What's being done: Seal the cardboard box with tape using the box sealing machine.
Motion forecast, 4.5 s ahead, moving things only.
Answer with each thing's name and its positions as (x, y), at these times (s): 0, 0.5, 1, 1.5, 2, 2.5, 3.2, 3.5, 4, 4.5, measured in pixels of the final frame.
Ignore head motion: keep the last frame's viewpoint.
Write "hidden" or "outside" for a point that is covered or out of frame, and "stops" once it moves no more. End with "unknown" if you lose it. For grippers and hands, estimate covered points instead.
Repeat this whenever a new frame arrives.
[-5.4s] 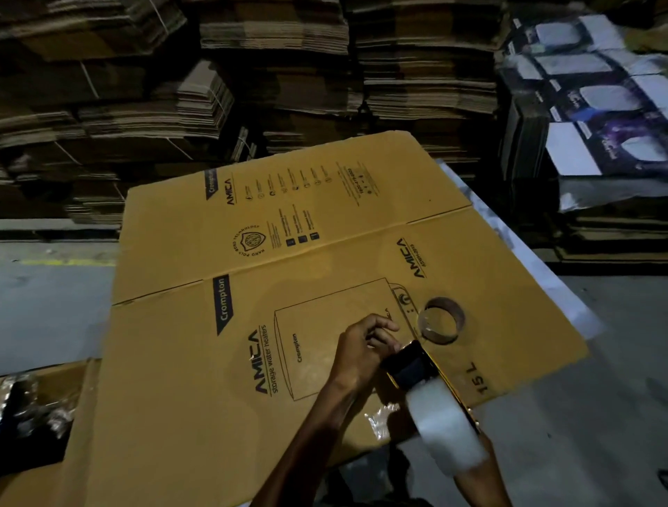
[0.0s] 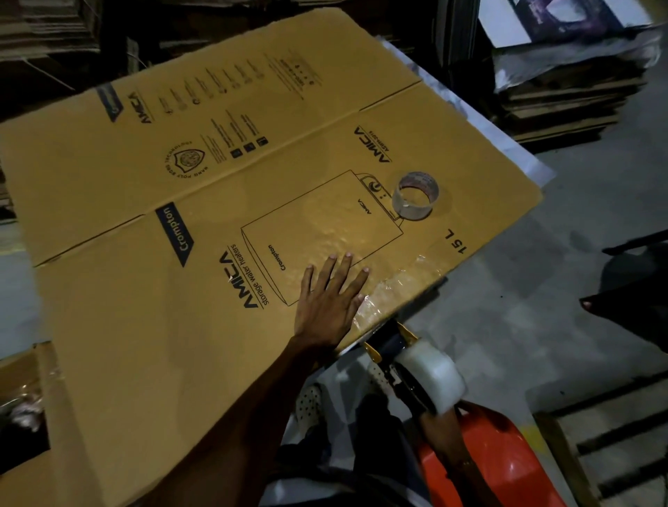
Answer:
yellow and black tape dispenser with tape roll: hidden hidden hidden hidden (408, 299) (360, 223) (376, 154) (358, 142) (304, 137) (287, 152)

